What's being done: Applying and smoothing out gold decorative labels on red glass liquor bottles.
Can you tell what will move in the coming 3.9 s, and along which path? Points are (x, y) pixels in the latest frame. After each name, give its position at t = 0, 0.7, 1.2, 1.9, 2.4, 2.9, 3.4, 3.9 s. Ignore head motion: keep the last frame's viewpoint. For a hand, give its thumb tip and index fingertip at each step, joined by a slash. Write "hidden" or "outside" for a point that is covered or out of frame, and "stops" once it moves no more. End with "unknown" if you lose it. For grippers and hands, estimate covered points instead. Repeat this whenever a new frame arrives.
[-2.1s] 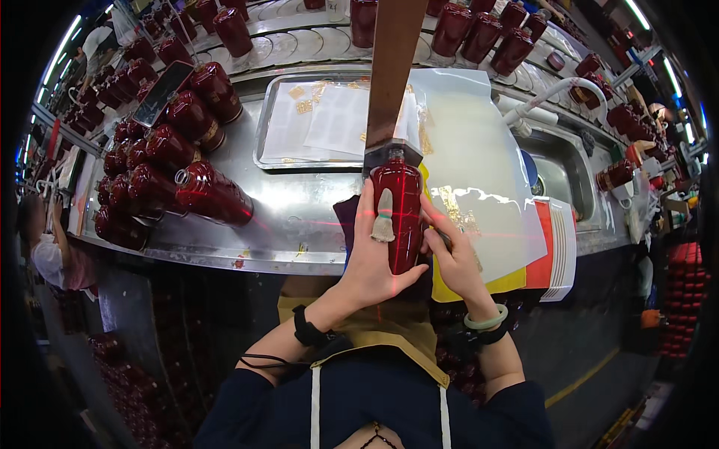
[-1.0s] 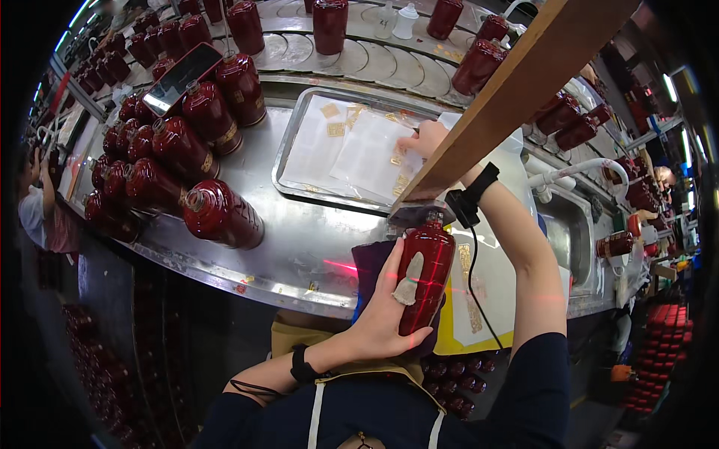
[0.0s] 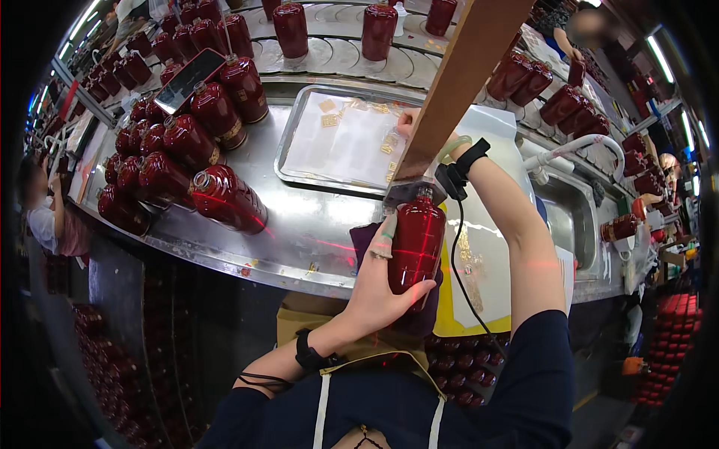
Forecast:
gold logo and character label: (390, 141) (438, 249) (423, 240) stops
dark green squeegee: hidden (470, 231) (458, 221) (461, 223) (468, 241) (459, 255) stops
left hand: (428, 283)/(400, 215) (425, 288)/(403, 213) (425, 258)/(399, 210) unknown
right hand: (397, 130)/(402, 128) (461, 223)/(452, 220) (433, 214)/(435, 205) (429, 215)/(433, 207) (442, 227)/(446, 209) (430, 244)/(447, 214) stops

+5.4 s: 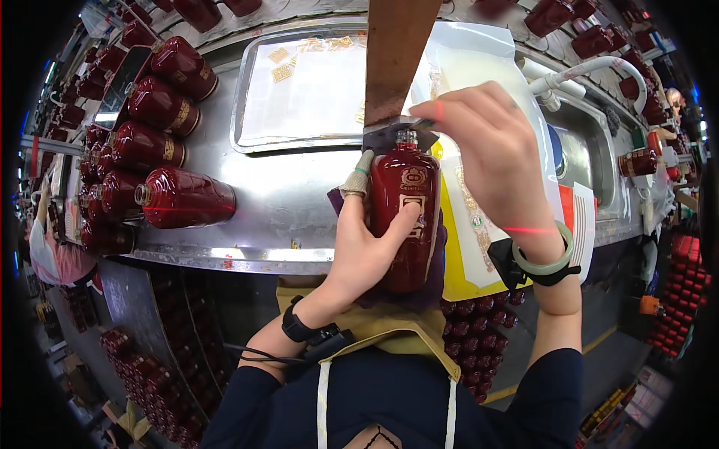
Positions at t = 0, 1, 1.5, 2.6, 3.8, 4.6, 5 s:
gold logo and character label: (412, 203) (409, 199) (409, 196) (408, 201) (413, 186) (396, 196) (388, 194)
dark green squeegee: (413, 122) (450, 212) (408, 233) (447, 184) (450, 137) hidden hidden
left hand: (413, 205)/(377, 158) (408, 221)/(379, 165) (350, 211)/(343, 170) (366, 261)/(359, 177) (382, 178)/(385, 150) (398, 156)/(389, 140) (390, 154)/(387, 138)
right hand: (450, 139)/(426, 123) (418, 220)/(440, 165) (430, 257)/(402, 254) (448, 177)/(452, 150) (466, 148)/(456, 113) unknown

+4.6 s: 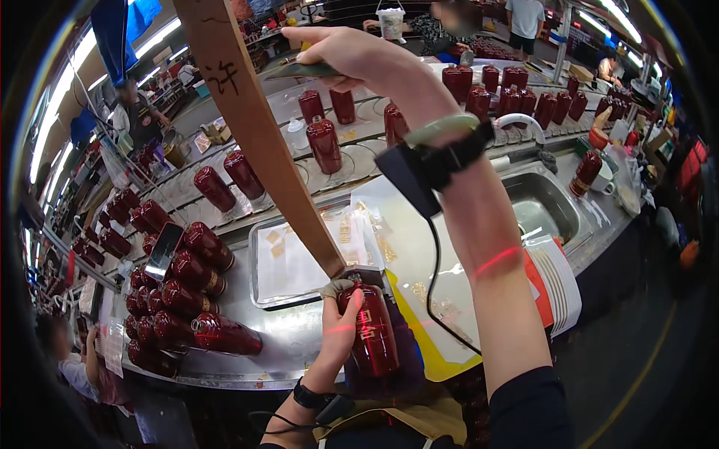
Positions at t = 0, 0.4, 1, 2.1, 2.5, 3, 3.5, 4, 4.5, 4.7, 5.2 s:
gold logo and character label: (365, 319) (360, 319) (358, 317) (360, 318) (361, 318) (358, 306) (356, 306) (359, 319) (360, 319) (358, 321) (371, 314)
dark green squeegee: (306, 71) (274, 85) (370, 186) (343, 278) (343, 281) (358, 319) (384, 309) (382, 327) (380, 344) (381, 342) (382, 337)
left hand: (357, 292)/(350, 284) (352, 293)/(349, 283) (349, 291)/(347, 281) (365, 330)/(339, 299) (381, 351)/(344, 309) (393, 388)/(341, 328) (387, 376)/(336, 328) (387, 372)/(339, 327) (387, 371)/(340, 326) (387, 370)/(338, 326) (392, 364)/(348, 324)
right hand: (299, 67)/(282, 37) (270, 76)/(253, 53) (357, 170)/(360, 161) (351, 279)/(343, 265) (357, 294)/(344, 284) (374, 337)/(353, 330) (376, 339)/(353, 333) (384, 359)/(364, 354) (393, 365)/(370, 363) (396, 369)/(372, 361) (381, 343)/(376, 325)

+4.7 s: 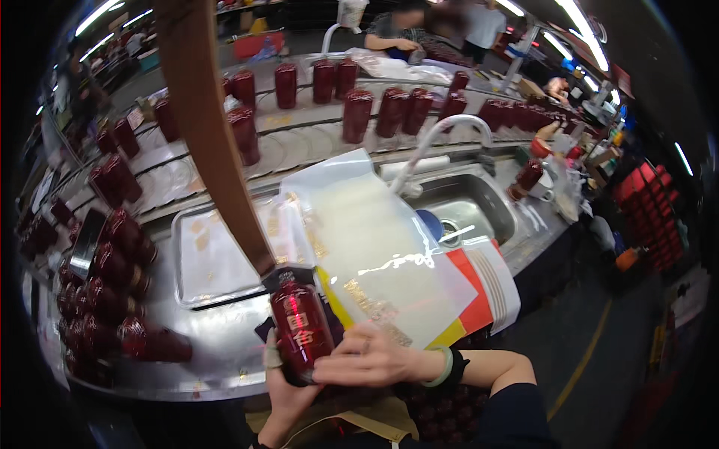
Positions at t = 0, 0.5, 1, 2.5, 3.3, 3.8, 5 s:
gold logo and character label: (298, 322) (306, 317) (308, 320) (303, 318) (306, 308) (302, 315) (301, 314)
dark green squeegee: (326, 346) (328, 342) (361, 310) hidden (314, 172) (336, 276) (379, 300)
left hand: (333, 374)/(277, 328) (338, 367)/(288, 326) (309, 358)/(287, 324) (348, 372)/(312, 319) (348, 357)/(307, 301) (340, 349)/(292, 308) unknown
right hand: (345, 375)/(320, 368) (327, 348)/(321, 329) (365, 304)/(360, 291) (245, 82)/(236, 47) (300, 159)/(289, 139) (333, 266)/(328, 250) (387, 287)/(381, 270)

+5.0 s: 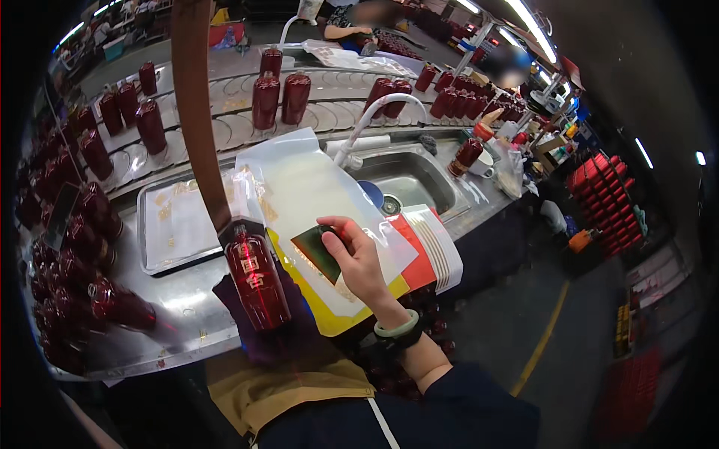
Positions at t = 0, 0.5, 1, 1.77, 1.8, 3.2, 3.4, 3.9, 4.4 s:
dark green squeegee: (318, 250) (301, 244) (299, 241) (297, 237) (299, 238) (285, 240) (283, 242) (285, 239) (285, 230)
right hand: (324, 236)/(319, 223) (303, 236)/(298, 215) (281, 327)/(264, 331) (304, 228)/(302, 213) (304, 230)/(301, 216) (289, 231)/(282, 217) (288, 234)/(280, 219) (290, 229)/(283, 216) (288, 220)/(283, 206)

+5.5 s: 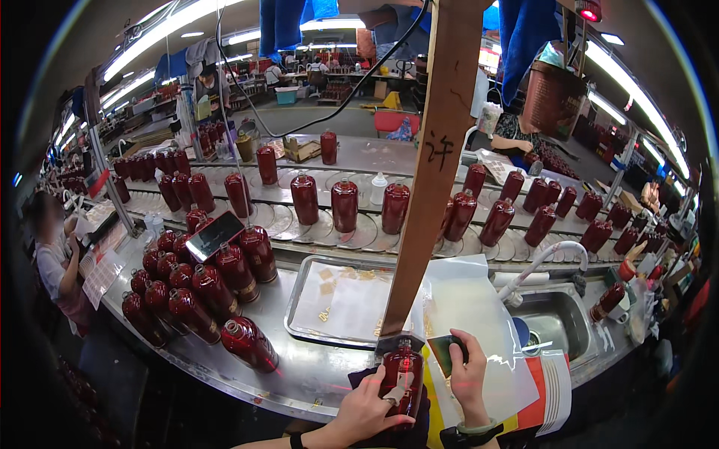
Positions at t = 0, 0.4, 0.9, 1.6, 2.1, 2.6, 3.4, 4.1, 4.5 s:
red glass liquor bottle: (401, 382) (402, 384) (402, 384) (399, 386) (399, 385) (400, 384) (386, 386) stops
gold logo and character label: (404, 375) (403, 377) (406, 377) (399, 378) (398, 379) (403, 375) (442, 339) hidden hidden
dark green squeegee: (446, 352) (448, 359) (413, 363) hidden hidden hidden hidden hidden hidden
gold decorative strip label: (430, 317) (430, 317) (430, 317) (430, 317) (429, 317) (457, 327) hidden hidden hidden
left hand: (414, 418)/(407, 379) (421, 411)/(408, 372) (396, 434)/(381, 368) (382, 428)/(372, 386) (382, 425)/(372, 384) (386, 425)/(375, 382) (273, 421)/(271, 411) (258, 377)/(258, 373) (261, 365)/(262, 362)
right hand: (454, 346)/(454, 333) (456, 351)/(457, 339) (421, 353)/(416, 337) (408, 428)/(395, 427) (445, 312)/(431, 299) (475, 333)/(473, 323) (458, 340)/(476, 344) (309, 391)/(310, 383) (311, 387)/(313, 382)

